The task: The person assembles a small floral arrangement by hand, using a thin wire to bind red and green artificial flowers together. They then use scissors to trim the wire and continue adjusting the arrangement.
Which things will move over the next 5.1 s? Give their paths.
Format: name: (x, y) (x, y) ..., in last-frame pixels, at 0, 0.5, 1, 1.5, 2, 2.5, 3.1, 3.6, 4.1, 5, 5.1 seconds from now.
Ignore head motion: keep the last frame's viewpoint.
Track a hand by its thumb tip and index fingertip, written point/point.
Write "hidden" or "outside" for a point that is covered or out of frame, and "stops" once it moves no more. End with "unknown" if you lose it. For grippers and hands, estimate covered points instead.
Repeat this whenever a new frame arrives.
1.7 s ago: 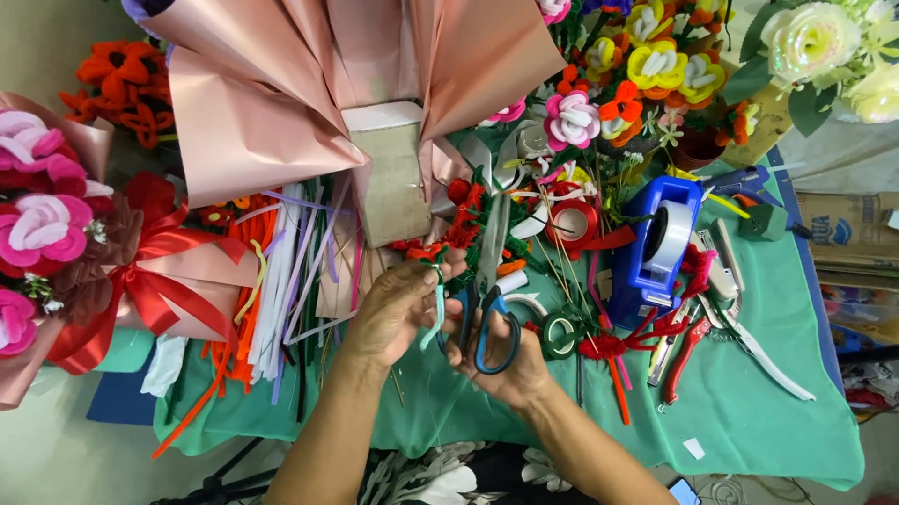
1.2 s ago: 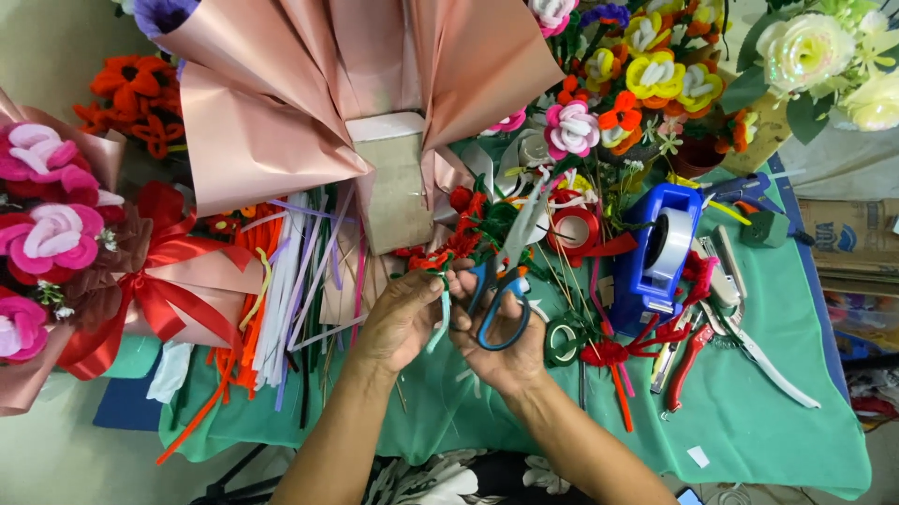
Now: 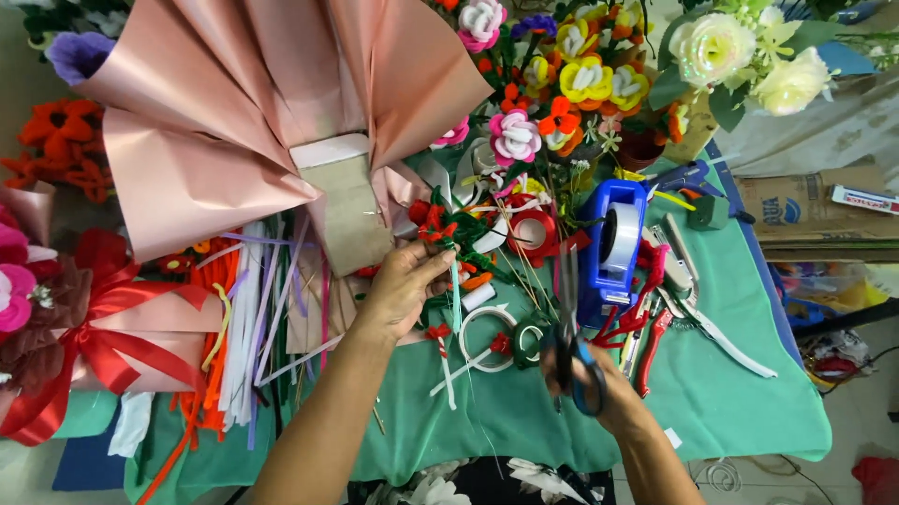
blue-handled scissors: (570, 337) (493, 353) (507, 361) (505, 414) (513, 474) (501, 446) (502, 383) (521, 295) (503, 339) stops
small red pipe-cleaner flower with mint stem and wire: (444, 240) (447, 256) (456, 267) (443, 273) (448, 290) (448, 283) (428, 286) (414, 295) (359, 314) (288, 353) (271, 347)
left hand: (453, 256)/(456, 253) (456, 272)/(457, 268) (459, 284)/(457, 283) (449, 285)/(452, 280) (453, 303)/(454, 293) (454, 295)/(458, 283) (440, 292)/(442, 284) (422, 304)/(433, 297) (369, 322)/(378, 313) (316, 356)/(328, 344) (300, 356)/(309, 345)
right hand: (573, 367)/(545, 365) (513, 394)/(489, 412) (520, 393)/(492, 412) (528, 417)/(504, 432) (514, 414)/(493, 427) (496, 405)/(490, 413) (505, 341)/(513, 359) (532, 309)/(556, 300) (505, 327)/(512, 317) (415, 410)/(403, 436) (422, 416)/(401, 420)

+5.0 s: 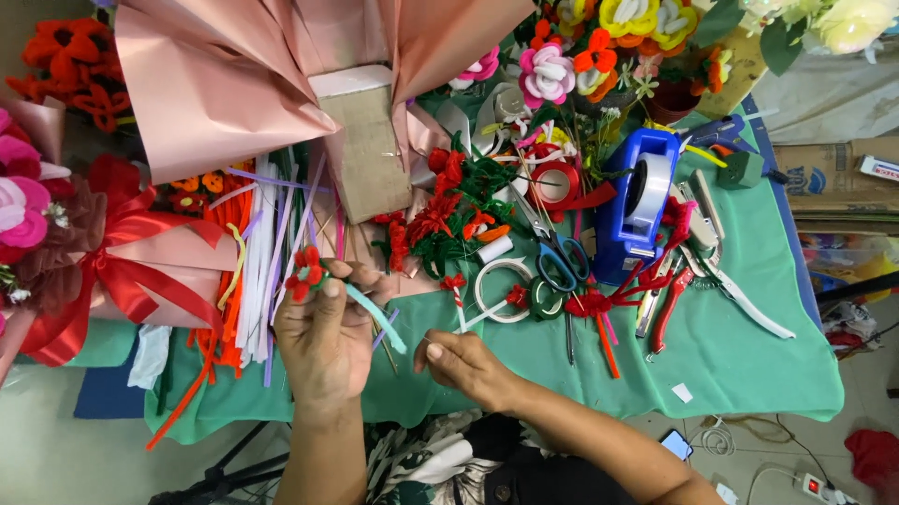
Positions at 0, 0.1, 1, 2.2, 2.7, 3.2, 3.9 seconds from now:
small red pipe-cleaner flower with mint stem and wire: (308, 278) (290, 272) (379, 268) (478, 259) (431, 262) (424, 264) (476, 278)
dark green floral tape roll: (546, 297) (546, 297) (544, 295) (637, 229) (526, 211) (544, 230) (597, 219)
left hand: (337, 283)/(348, 272) (319, 283)/(329, 273) (383, 281)/(396, 289) (473, 283)/(474, 276) (423, 278)/(431, 267) (413, 280)/(424, 269) (473, 296)/(485, 301)
right hand: (431, 348)/(417, 374) (438, 353)/(416, 359) (547, 329)/(553, 313) (682, 245)/(647, 232) (568, 223)/(543, 216) (576, 238)/(554, 233) (645, 223)/(607, 216)

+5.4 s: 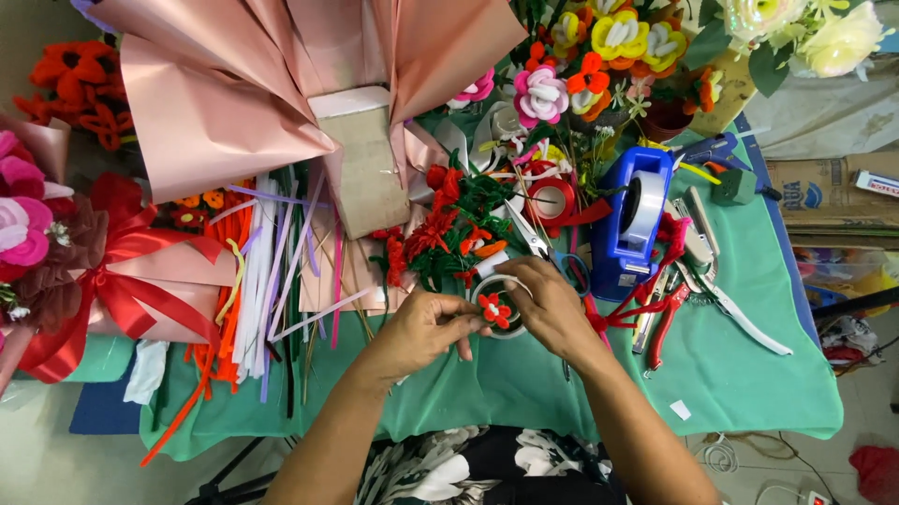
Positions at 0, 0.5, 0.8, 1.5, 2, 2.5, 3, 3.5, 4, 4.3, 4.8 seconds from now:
small red pipe-cleaner flower with mint stem and wire: (493, 311) (465, 290) (454, 271) (466, 282) (469, 288) (470, 304) (495, 370) (460, 286) (474, 296) (478, 328) (459, 274)
left hand: (482, 322)/(495, 318) (454, 306)/(466, 300) (446, 289)/(455, 281) (469, 308)/(475, 300) (458, 299)/(467, 312) (462, 314)/(464, 315) (475, 365)/(473, 366) (437, 298)/(433, 302) (449, 311)/(456, 312) (458, 329)/(456, 330) (437, 288)/(439, 286)
right hand: (507, 282)/(492, 272) (479, 305)/(479, 317) (486, 308)/(485, 315) (478, 297)/(476, 303) (477, 301)/(479, 306) (480, 308)/(482, 312) (485, 330)/(488, 332) (469, 306)/(472, 311) (473, 311)/(482, 317) (468, 300)/(473, 308) (463, 314)/(469, 319)

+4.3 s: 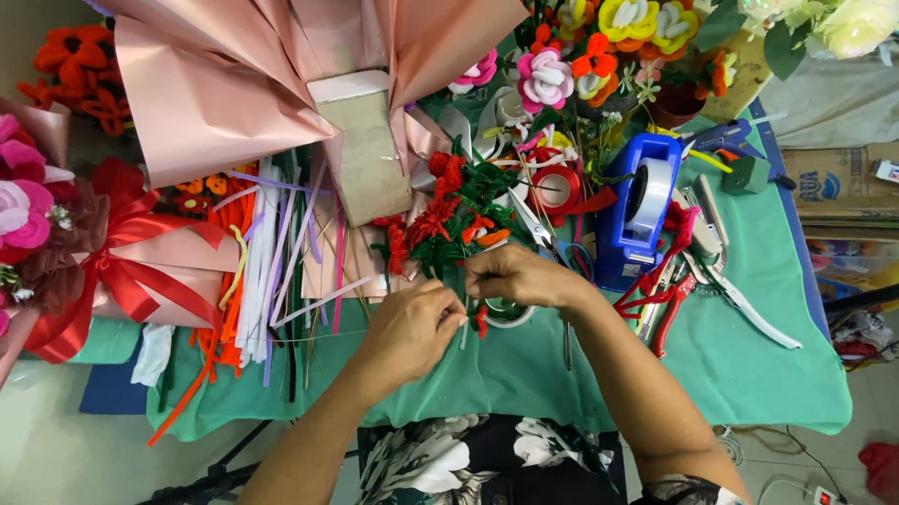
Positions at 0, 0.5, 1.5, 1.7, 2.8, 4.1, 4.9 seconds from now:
small red pipe-cleaner flower with mint stem and wire: (479, 318) (461, 264) (458, 267) (472, 289) (465, 264) (465, 254) (468, 240)
left hand: (459, 319)/(457, 320) (439, 278)/(441, 276) (439, 280)/(445, 283) (451, 298)/(459, 299) (457, 282)/(457, 283) (470, 249)/(470, 242) (465, 247)/(470, 238)
right hand: (470, 290)/(474, 299) (464, 304)/(470, 310) (465, 300)/(473, 312) (469, 301)/(482, 314) (466, 281)/(461, 278) (467, 270)/(467, 279) (479, 255)/(476, 265)

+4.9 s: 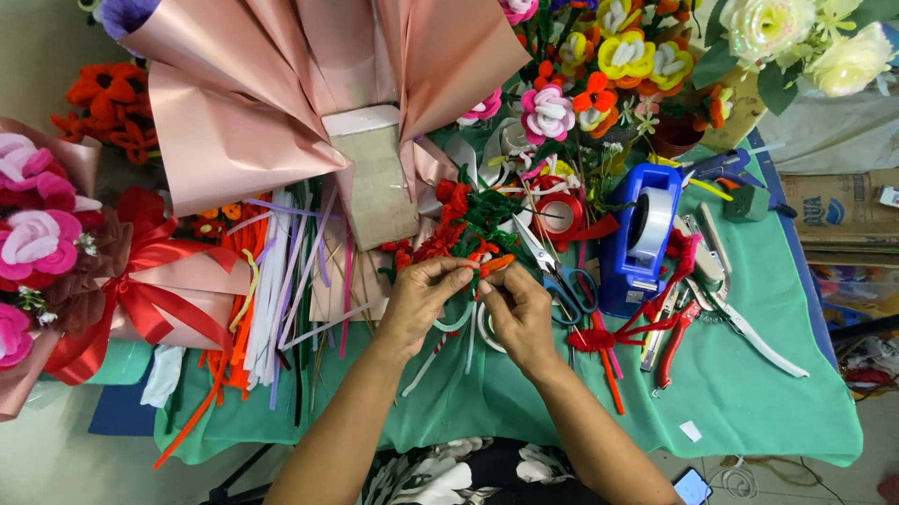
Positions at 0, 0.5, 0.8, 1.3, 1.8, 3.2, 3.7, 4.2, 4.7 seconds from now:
small red pipe-cleaner flower with mint stem and wire: (475, 265) (465, 241) (467, 237) (489, 218) (493, 221) (492, 237) (501, 251) (498, 259) (501, 259)
left hand: (471, 272)/(476, 263) (471, 263)/(467, 246) (463, 256)/(467, 245) (482, 241)/(485, 234) (486, 241)/(488, 241) (483, 250)/(482, 251) (490, 267)/(493, 269) (490, 284)/(493, 283) (488, 273)/(493, 272)
right hand: (485, 280)/(482, 290) (475, 251)/(478, 266) (481, 249)/(480, 255) (511, 233)/(504, 239) (509, 240)/(499, 233) (510, 251)/(509, 248) (514, 265)/(519, 274) (519, 270)/(521, 282) (520, 280)/(516, 291)

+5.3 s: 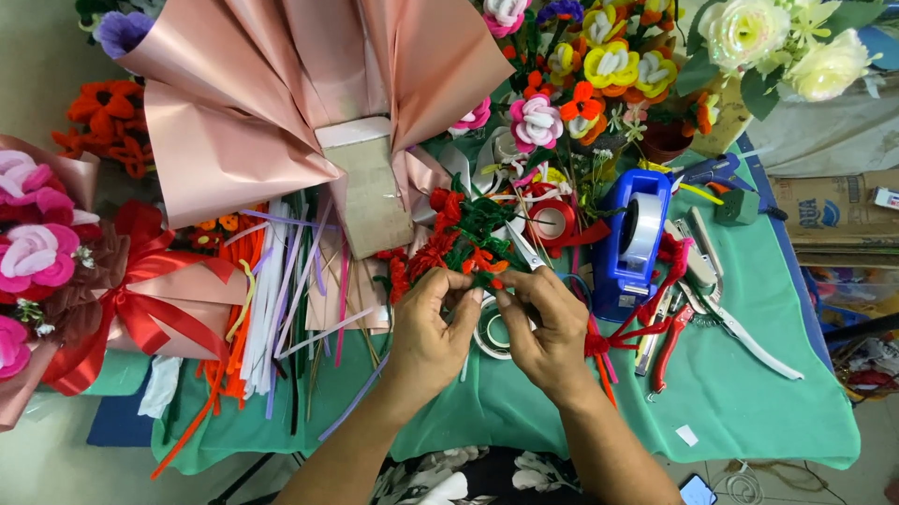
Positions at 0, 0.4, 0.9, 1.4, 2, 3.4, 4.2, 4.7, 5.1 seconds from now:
right hand: (503, 289)/(496, 280) (503, 288)/(491, 290) (493, 290)/(487, 289) (505, 295)/(507, 281) (503, 298)/(503, 290) (503, 296)/(499, 300) (506, 318)/(496, 298) (504, 326)/(494, 297) (507, 335)/(495, 317)

